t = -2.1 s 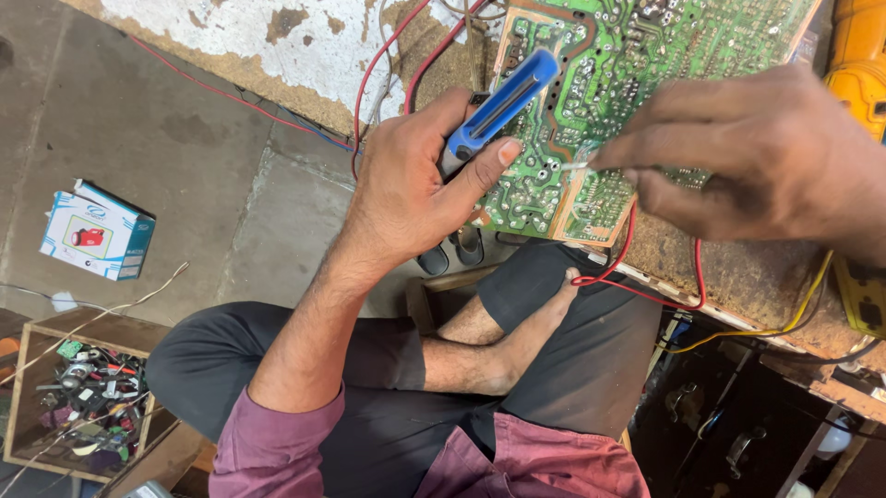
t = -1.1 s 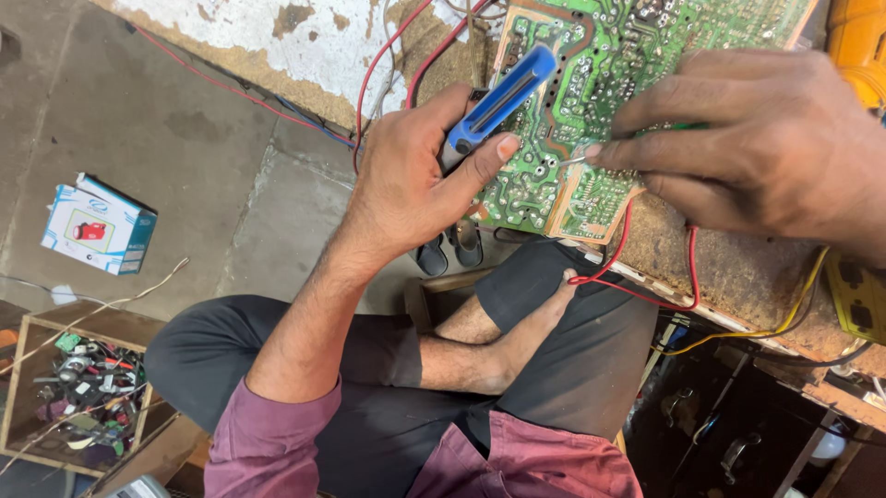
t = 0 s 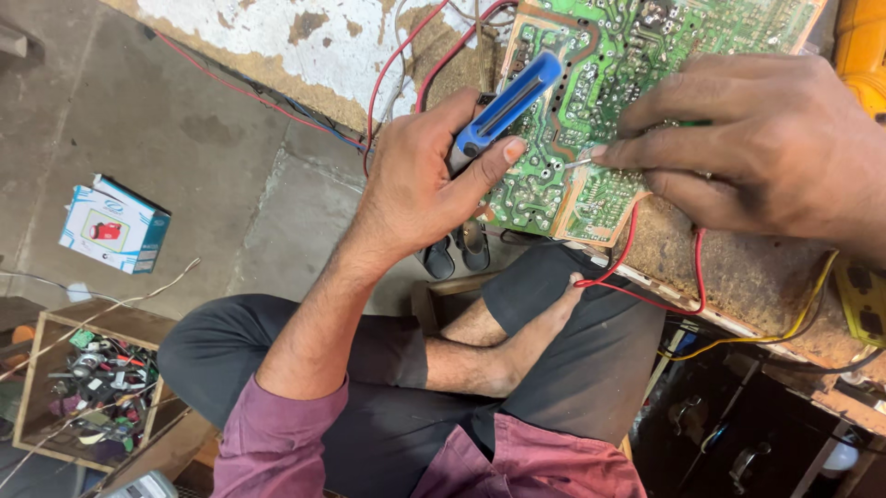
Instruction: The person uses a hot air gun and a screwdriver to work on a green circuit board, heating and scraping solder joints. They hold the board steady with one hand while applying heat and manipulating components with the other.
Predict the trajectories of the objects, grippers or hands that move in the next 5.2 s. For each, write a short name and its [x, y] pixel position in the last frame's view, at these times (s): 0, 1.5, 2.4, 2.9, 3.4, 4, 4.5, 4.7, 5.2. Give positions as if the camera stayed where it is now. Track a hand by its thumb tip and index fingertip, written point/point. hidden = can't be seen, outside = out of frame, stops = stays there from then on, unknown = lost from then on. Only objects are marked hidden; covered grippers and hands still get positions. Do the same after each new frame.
green-handled screwdriver: [640, 142] [639, 139] [638, 135] [639, 131] [635, 134] [631, 146] [641, 125] [632, 144] [638, 125]
right hand: [650, 175]/[602, 162] [664, 169]/[618, 152] [663, 164]/[616, 153] [660, 151]/[618, 145] [663, 171]/[609, 149] [635, 150]/[608, 131] [635, 140]/[614, 114] [615, 162]/[595, 129] [636, 140]/[614, 105]

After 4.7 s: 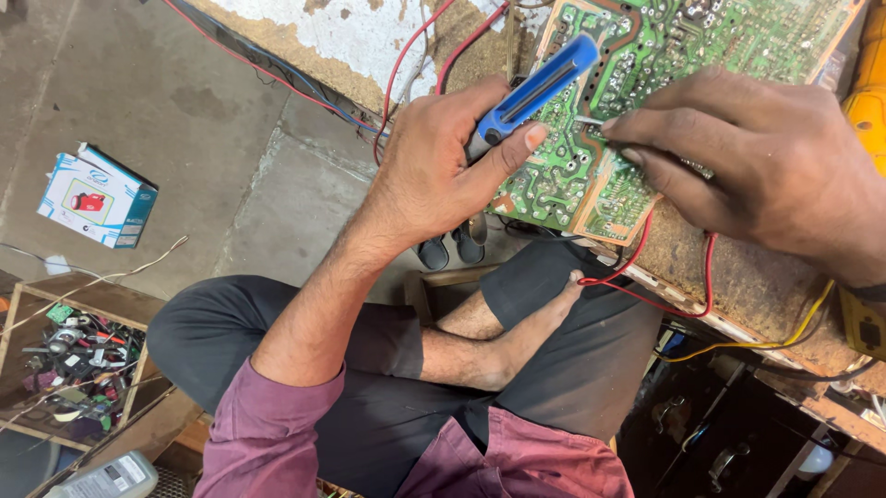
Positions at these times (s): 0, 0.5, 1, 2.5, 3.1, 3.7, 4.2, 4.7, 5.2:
green-handled screwdriver: [658, 142] [667, 123] [653, 132] [649, 138] [654, 129] [644, 148] [634, 187] [648, 189] [661, 187]
right hand: [639, 160]/[621, 126] [663, 138]/[644, 102] [653, 152]/[616, 113] [653, 150]/[610, 130] [660, 135]/[609, 111] [649, 164]/[600, 137] [646, 195]/[584, 179] [654, 201]/[592, 176] [663, 201]/[603, 174]

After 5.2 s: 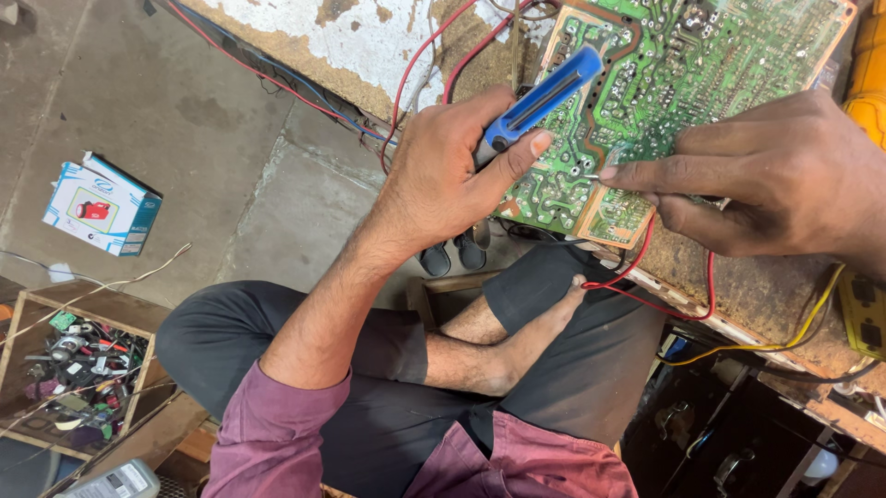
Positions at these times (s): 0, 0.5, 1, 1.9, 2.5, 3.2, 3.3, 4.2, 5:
blue utility knife: [540, 105] [538, 105] [540, 107] [522, 85] [536, 98] [544, 93] [542, 95] [541, 96] [548, 89]
green-handled screwdriver: [662, 188] [668, 182] [660, 189] [637, 207] [668, 133] [731, 148] [732, 112] [737, 146] [644, 188]
left hand: [550, 142]/[511, 142] [546, 142]/[505, 139] [540, 148]/[512, 133] [541, 122]/[495, 137] [549, 130]/[523, 112] [557, 126]/[528, 117] [558, 129]/[526, 121] [553, 132]/[529, 121] [555, 131]/[534, 110]
right hand: [663, 202]/[604, 176] [676, 186]/[624, 165] [667, 231]/[600, 172] [618, 217]/[610, 164] [645, 121]/[641, 75] [696, 113]/[698, 98] [748, 115]/[742, 100] [722, 119]/[698, 102] [616, 173]/[606, 153]

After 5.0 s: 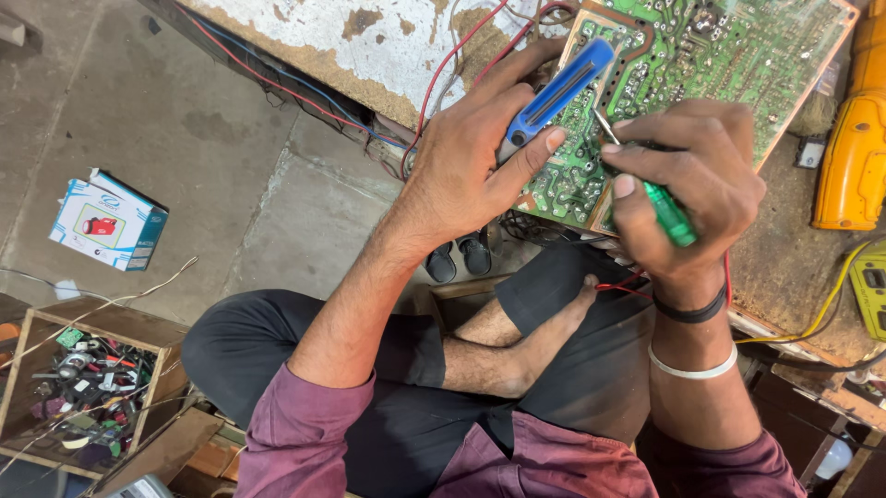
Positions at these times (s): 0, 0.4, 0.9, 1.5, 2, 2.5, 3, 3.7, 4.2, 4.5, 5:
green-handled screwdriver: [652, 190] [626, 210] [619, 211] [602, 235] [614, 211] [605, 231] [608, 225] [607, 226] [607, 227] [601, 236] [602, 221]
right hand: [624, 176]/[614, 157] [603, 187]/[597, 161] [596, 195]/[590, 173] [580, 209]/[573, 191] [583, 186]/[581, 172] [578, 202]/[578, 185] [579, 201]/[578, 188] [581, 194]/[580, 184] [584, 196]/[581, 187] [578, 207]/[579, 192] [579, 193]/[578, 177]

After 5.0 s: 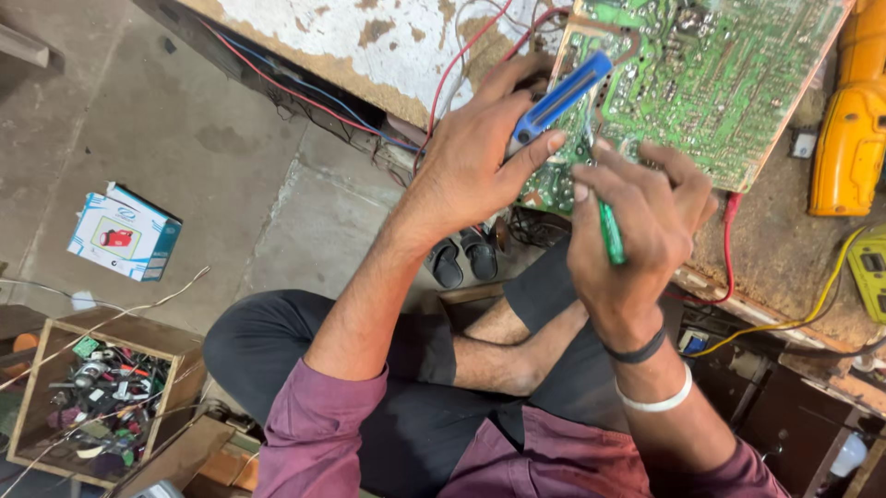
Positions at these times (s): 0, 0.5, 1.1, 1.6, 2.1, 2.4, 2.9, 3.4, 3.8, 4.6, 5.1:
green-handled screwdriver: [605, 212] [614, 194] [610, 206] [602, 219] [608, 197] [605, 195] [607, 205] [620, 188] [620, 184] [615, 207] [618, 207]
green circuit board: [684, 80] [687, 76] [680, 72] [681, 81] [680, 79] [679, 79] [674, 84] [693, 78] [688, 75] [688, 74] [698, 68]
left hand: [563, 138]/[539, 111] [562, 142]/[544, 109] [564, 133]/[541, 106] [570, 135]/[549, 106] [570, 136]/[541, 115] [563, 137]/[540, 116] [561, 140]/[537, 120] [571, 132]/[569, 85] [571, 128]/[563, 96] [572, 127]/[564, 89] [578, 128]/[559, 95]
right hand: [582, 187]/[581, 171] [589, 186]/[587, 170] [585, 190]/[585, 179] [580, 189]/[579, 171] [582, 176]/[583, 168] [584, 184]/[583, 172] [587, 185]/[584, 164] [601, 166]/[603, 140] [602, 166]/[606, 138] [595, 186]/[595, 159] [596, 187]/[597, 163]

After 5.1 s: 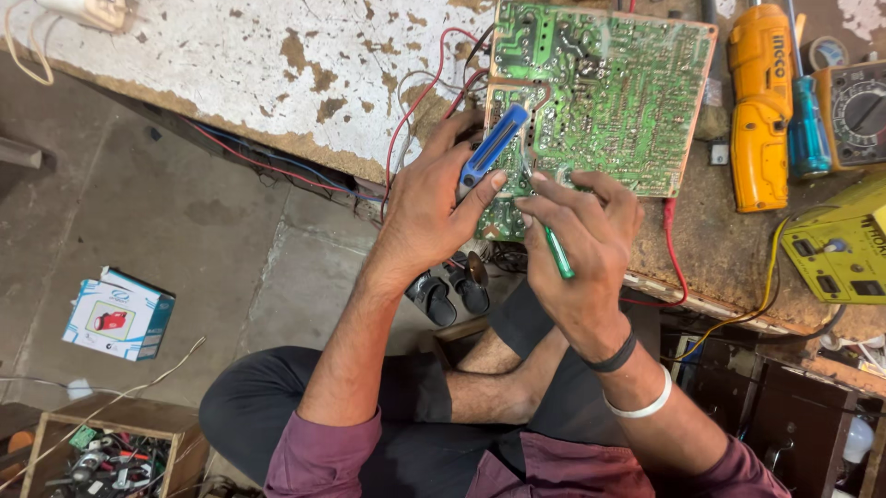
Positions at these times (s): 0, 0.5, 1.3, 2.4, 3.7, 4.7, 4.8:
green-handled screwdriver: [550, 235] [550, 250] [551, 195] [625, 194] hidden [670, 241] [657, 230]
left hand: [505, 174]/[488, 147] [506, 177]/[486, 152] [504, 178]/[490, 142] [505, 167]/[496, 134] [519, 157]/[506, 129] [516, 159]/[497, 130] [517, 159]/[500, 132]
right hand: [530, 220]/[524, 201] [529, 227]/[522, 210] [529, 168]/[519, 153] [611, 167]/[580, 113] [570, 216]/[562, 128] [651, 206]/[625, 134] [757, 227]/[645, 142]

